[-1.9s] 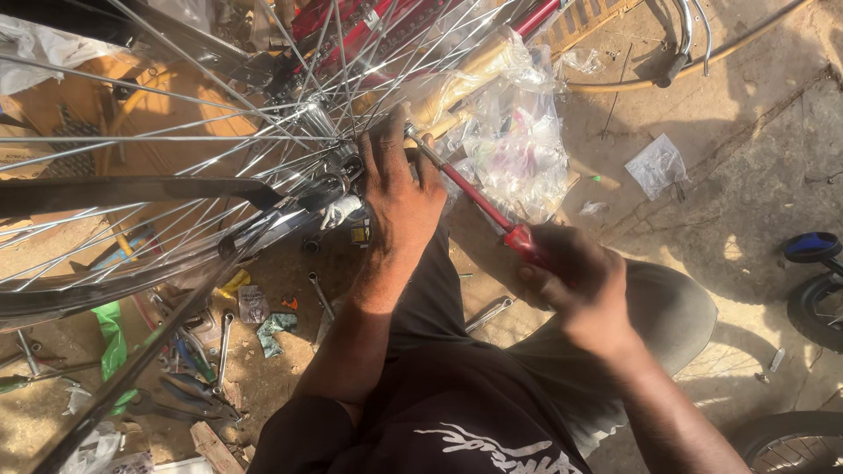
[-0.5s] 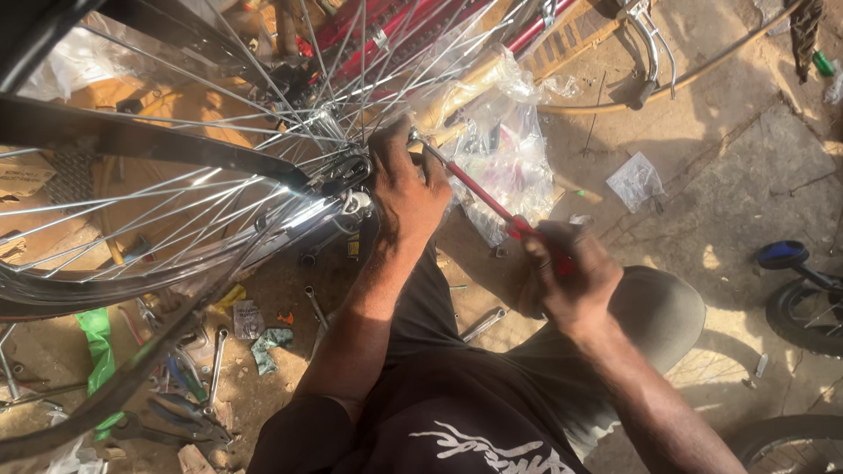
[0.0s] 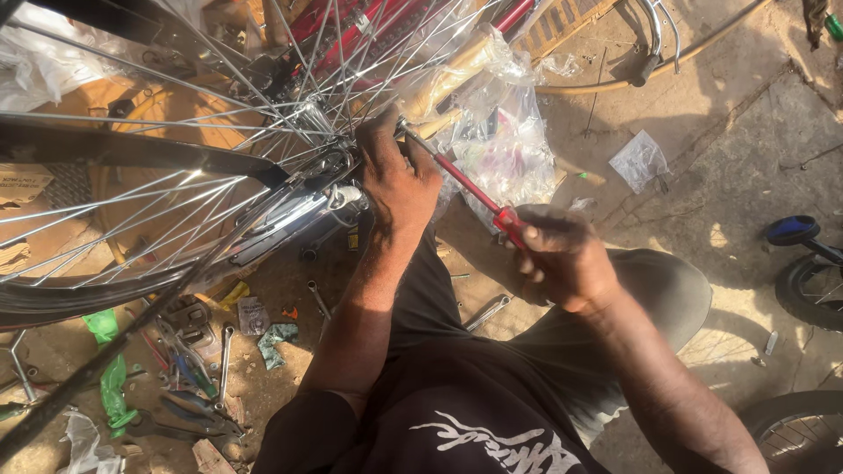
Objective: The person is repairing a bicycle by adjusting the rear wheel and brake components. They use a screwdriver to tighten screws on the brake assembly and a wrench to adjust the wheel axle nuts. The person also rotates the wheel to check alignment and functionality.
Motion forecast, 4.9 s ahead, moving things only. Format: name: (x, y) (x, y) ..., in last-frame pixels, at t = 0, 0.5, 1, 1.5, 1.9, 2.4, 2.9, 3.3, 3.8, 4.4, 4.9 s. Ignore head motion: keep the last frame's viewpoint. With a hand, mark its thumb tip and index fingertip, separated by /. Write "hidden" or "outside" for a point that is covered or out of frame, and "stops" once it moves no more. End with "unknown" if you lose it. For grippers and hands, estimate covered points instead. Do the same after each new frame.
left hand: (407, 136)/(393, 105) (411, 134)/(397, 103) (405, 136)/(396, 108) (408, 129)/(396, 106) (403, 129)/(396, 102) (405, 139)/(399, 110) (404, 131)/(396, 107) (404, 135)/(379, 97) (408, 133)/(373, 87) (402, 135)/(375, 93) (400, 142)/(399, 102)
right hand: (511, 247)/(521, 227) (514, 247)/(523, 221) (531, 228)/(544, 204) (515, 249)/(525, 220) (507, 251)/(515, 214) (519, 235)/(519, 219) (502, 253)/(518, 215) (504, 257)/(508, 224) (515, 239)/(504, 230) (500, 260)/(512, 227) (507, 261)/(513, 226)

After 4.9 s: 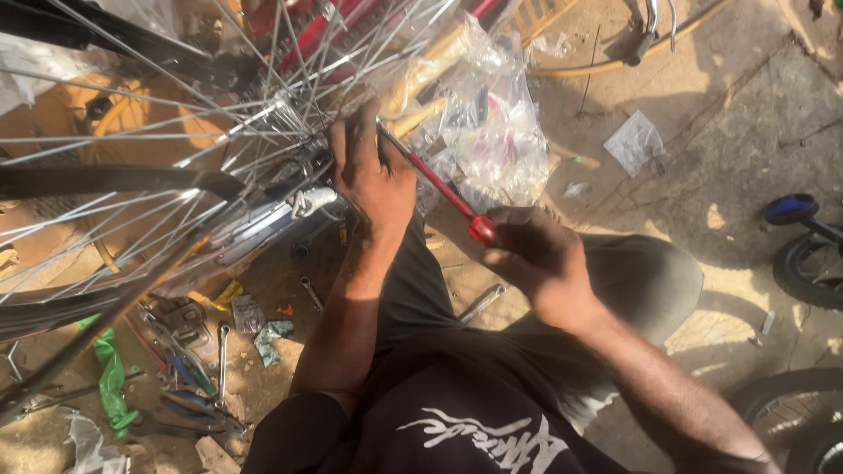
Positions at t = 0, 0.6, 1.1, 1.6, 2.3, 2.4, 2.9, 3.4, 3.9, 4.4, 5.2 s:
red-handled screwdriver: (462, 208) (457, 216) (458, 210) (456, 208) (460, 207) (466, 211) (468, 204) (467, 202) (468, 198) (483, 190) (550, 15)
left hand: (378, 138)/(372, 98) (377, 135)/(374, 92) (377, 133)/(353, 84) (382, 131)/(357, 88) (383, 130)/(349, 90) (389, 127)/(359, 93) (386, 124)/(366, 96) (384, 120)/(360, 89) (385, 128)/(355, 91) (393, 128)/(365, 86) outside
right hand: (492, 259)/(497, 222) (478, 261)/(478, 226) (476, 267)/(475, 225) (483, 260)/(491, 221) (487, 259)/(482, 227) (496, 258)/(478, 228) (486, 250)/(493, 204) (494, 251)/(498, 213) (479, 254)/(485, 210) (530, 213)/(489, 204) outside

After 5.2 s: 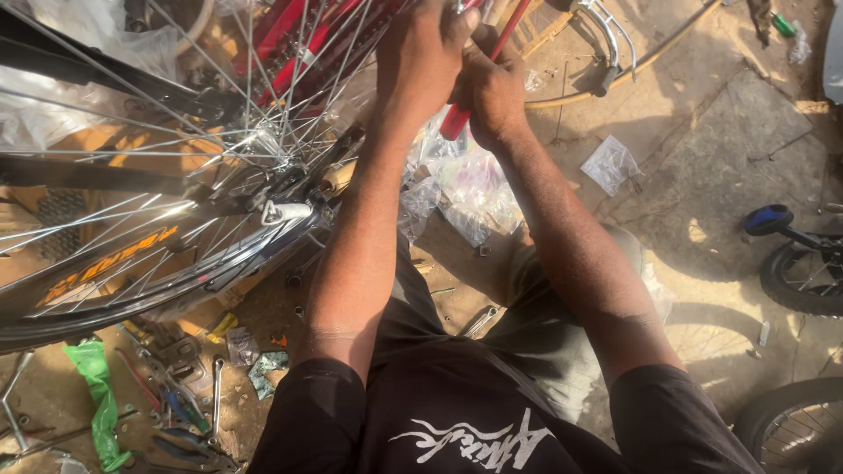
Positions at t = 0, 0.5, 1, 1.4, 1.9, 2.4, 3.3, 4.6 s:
red-handled screwdriver: (498, 50) (505, 39) (507, 50) (390, 179) (394, 186) (518, 75) (444, 82) (443, 79)
left hand: (464, 19)/(449, 11) (464, 15)/(454, 7) (440, 30)/(431, 48) (426, 43)/(424, 36) (433, 43)/(418, 73) (425, 76)/(423, 52) (421, 75)/(416, 65) (417, 77)/(423, 40)
right hand: (463, 33)/(451, 22) (463, 37)/(462, 25) (488, 33)/(465, 43) (433, 124)/(404, 136) (426, 127)/(407, 133) (478, 88)/(481, 79) (432, 82)/(448, 63) (424, 56)/(442, 53)

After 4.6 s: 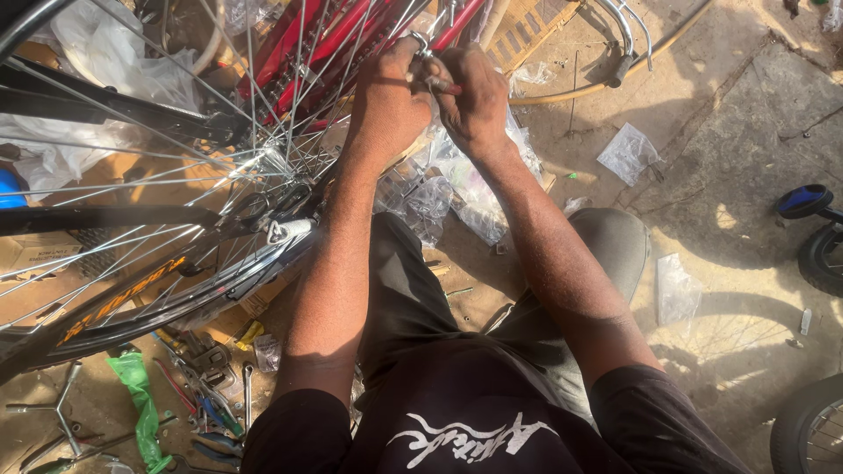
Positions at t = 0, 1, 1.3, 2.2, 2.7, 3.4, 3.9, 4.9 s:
red-handled screwdriver: (444, 87) (448, 106) (443, 96) (477, 63) (473, 66) (472, 59) (473, 61) (551, 51)
left hand: (418, 87)/(422, 49) (416, 83)/(419, 47) (419, 83)/(421, 50) (439, 61)/(419, 66) (450, 57)/(424, 59) (461, 40)/(432, 42) (462, 37)/(431, 42) (455, 38)/(434, 31)
right hand: (423, 65)/(442, 61) (437, 76)/(446, 72) (428, 74)/(441, 63) outside outside outside outside (525, 38)/(520, 30)

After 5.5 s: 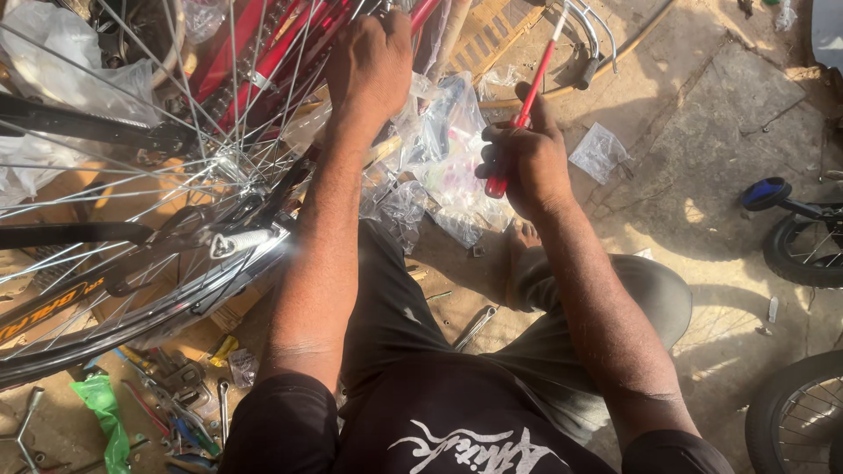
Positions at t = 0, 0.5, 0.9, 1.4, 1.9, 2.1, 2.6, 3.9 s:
red-handled screwdriver: (528, 103) (490, 122) (485, 119) (495, 110) stops
left hand: (396, 34)/(392, 24) (427, 53)/(397, 62) (423, 46)/(399, 54) (411, 51)/(389, 59) (387, 2)/(374, 74) outside/(384, 62) outside/(393, 48) (418, 62)/(392, 71)
right hand: (501, 140)/(522, 92) (493, 163)/(511, 113) (507, 173)/(524, 142) (520, 157)/(528, 128) (521, 150)/(528, 113) (529, 149)/(536, 112) (523, 148)/(516, 145) (517, 155)/(517, 120)

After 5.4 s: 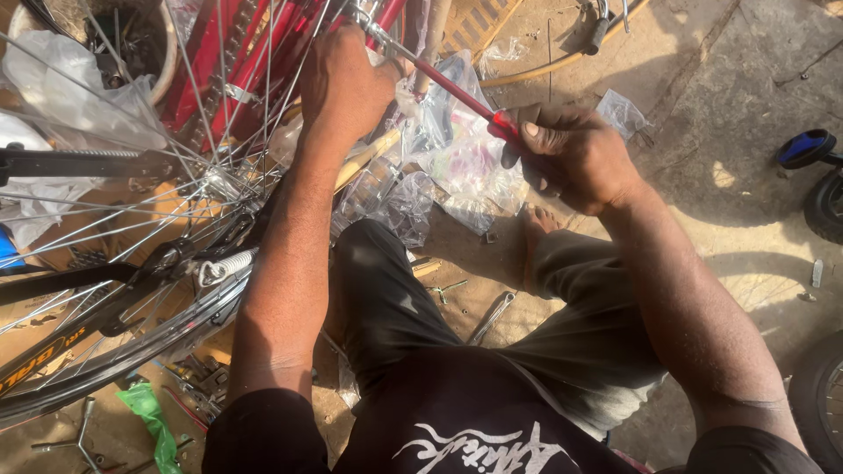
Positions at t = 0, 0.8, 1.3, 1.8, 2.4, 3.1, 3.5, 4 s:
red-handled screwdriver: (476, 107) (479, 111) (478, 106) (479, 111) (491, 100) (433, 109) (489, 104) (484, 109)
left hand: (404, 64)/(373, 56) (406, 61)/(368, 51) (380, 15)/(372, 63) (380, 13)/(366, 74) (395, 53)/(357, 39) (329, 141)/(319, 138) (380, 85)/(349, 56) (396, 57)/(359, 45)
right hand: (529, 132)/(508, 133) (506, 161)/(501, 127) (501, 144)/(507, 124) (510, 135)/(505, 125) (517, 154)/(526, 120) (465, 123)/(458, 98) (519, 131)/(523, 112) (508, 149)/(517, 122)

